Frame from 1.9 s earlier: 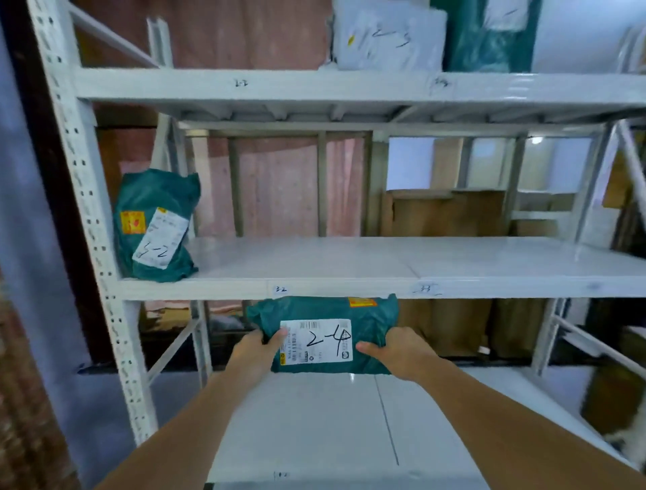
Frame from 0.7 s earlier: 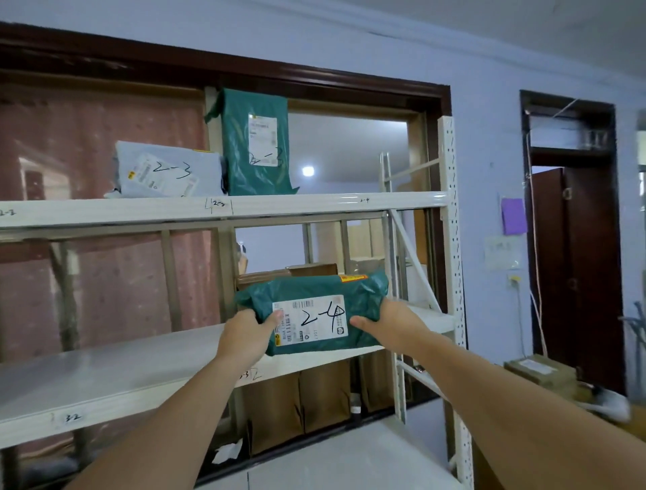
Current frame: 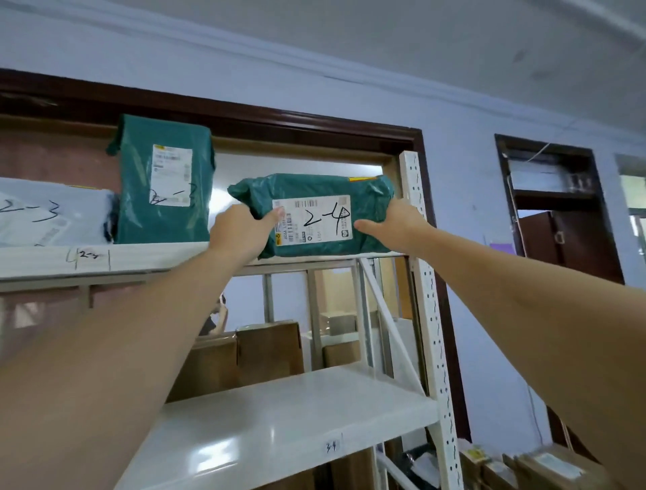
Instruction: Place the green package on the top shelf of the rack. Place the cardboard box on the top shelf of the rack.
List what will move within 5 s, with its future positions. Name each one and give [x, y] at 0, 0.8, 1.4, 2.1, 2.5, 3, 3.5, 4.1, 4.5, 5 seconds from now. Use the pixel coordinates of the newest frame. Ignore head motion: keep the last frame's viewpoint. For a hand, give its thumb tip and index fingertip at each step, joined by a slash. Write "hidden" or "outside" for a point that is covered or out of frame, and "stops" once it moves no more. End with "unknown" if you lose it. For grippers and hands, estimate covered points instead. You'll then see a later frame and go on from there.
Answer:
left hand: [281, 208]/[267, 231] [291, 211]/[279, 227] [287, 216]/[267, 239] [298, 312]/[247, 306] [245, 459]/[189, 436] outside unknown
right hand: [357, 222]/[372, 221] [342, 226]/[345, 224] [353, 227]/[364, 235] [366, 305]/[372, 287] [370, 433]/[374, 393] outside unknown

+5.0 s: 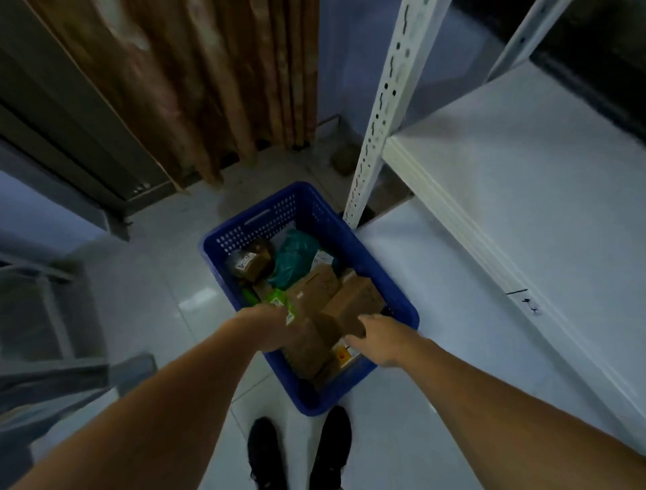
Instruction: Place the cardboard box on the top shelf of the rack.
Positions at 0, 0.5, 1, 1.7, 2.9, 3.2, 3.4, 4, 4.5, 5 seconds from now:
small cardboard box marked 2-2: [307, 349] [302, 339] [307, 309] outside hidden hidden hidden hidden hidden hidden
left hand: [298, 325]/[282, 316] [292, 359]/[294, 319] [286, 326]/[287, 284] outside unknown
right hand: [341, 334]/[359, 314] [293, 353]/[320, 317] [287, 322]/[331, 288] outside unknown

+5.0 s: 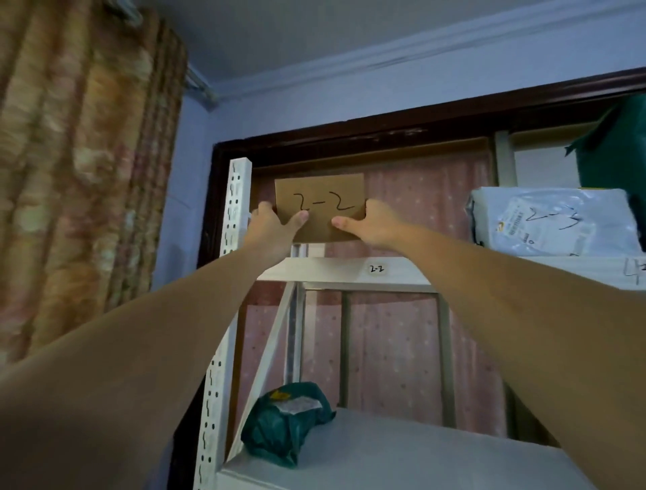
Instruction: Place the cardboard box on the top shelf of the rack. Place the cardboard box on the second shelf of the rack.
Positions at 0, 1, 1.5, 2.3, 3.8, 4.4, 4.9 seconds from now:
small cardboard box marked 2-2: [320, 208] [288, 233] stops
left hand: [305, 208]/[280, 207] [278, 246]/[256, 233] [218, 320]/[210, 330] outside outside outside outside
right hand: [331, 217]/[344, 219] [297, 241]/[317, 256] [276, 300]/[288, 292] outside outside outside outside

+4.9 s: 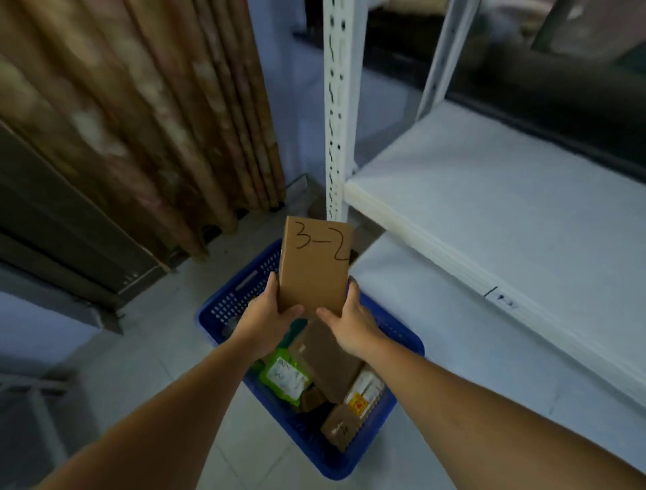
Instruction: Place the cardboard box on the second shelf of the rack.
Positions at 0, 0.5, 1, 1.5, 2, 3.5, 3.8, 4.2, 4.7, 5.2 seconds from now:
left hand: [302, 303]/[271, 266] outside unknown
right hand: [319, 304]/[348, 277] outside unknown

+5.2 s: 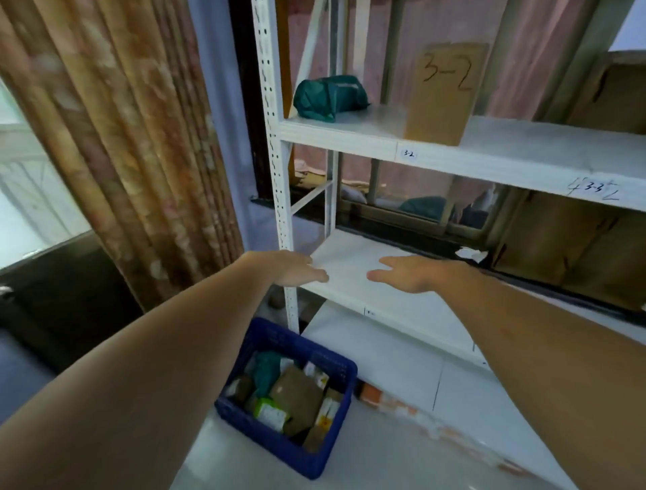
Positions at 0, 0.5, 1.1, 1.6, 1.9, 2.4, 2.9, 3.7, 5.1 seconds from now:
wide flat cardboard box marked 3-2: [297, 397] [297, 397] [297, 397] [297, 397] [297, 397] [296, 393] [294, 390] [226, 269] [305, 84]
left hand: [337, 275]/[314, 262] [274, 387]/[261, 388] [276, 382]/[265, 377] [284, 358]/[270, 365] [290, 370]/[277, 377] [284, 381]/[265, 383] [274, 378]/[267, 389] [201, 283]/[196, 287] [269, 115]/[257, 109]
right hand: [366, 270]/[381, 256] [303, 396]/[316, 388] [299, 384]/[312, 378] [297, 355]/[304, 351] [303, 368]/[308, 364] [315, 395]/[322, 392] [308, 388]/[317, 387] [251, 274]/[259, 275] [348, 119]/[361, 121]

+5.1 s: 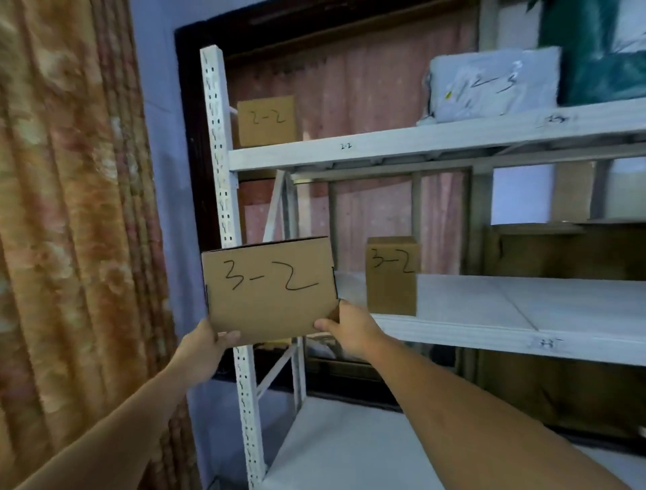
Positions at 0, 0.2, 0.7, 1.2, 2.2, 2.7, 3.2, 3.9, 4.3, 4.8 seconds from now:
wide flat cardboard box marked 3-2: [271, 290] [353, 287] [596, 309] outside [514, 279] [475, 283] stops
left hand: [237, 326]/[223, 318] [320, 324]/[306, 308] [550, 348]/[518, 339] outside/[634, 374] [469, 306]/[437, 289] [437, 304]/[412, 296] [447, 312]/[412, 299] [456, 327]/[427, 321] [581, 413]/[531, 409] outside
right hand: [316, 320]/[328, 318] [402, 322]/[413, 319] outside outside [554, 317]/[570, 317] [515, 313]/[534, 317] [521, 314]/[545, 319] [572, 336]/[598, 349] outside outside

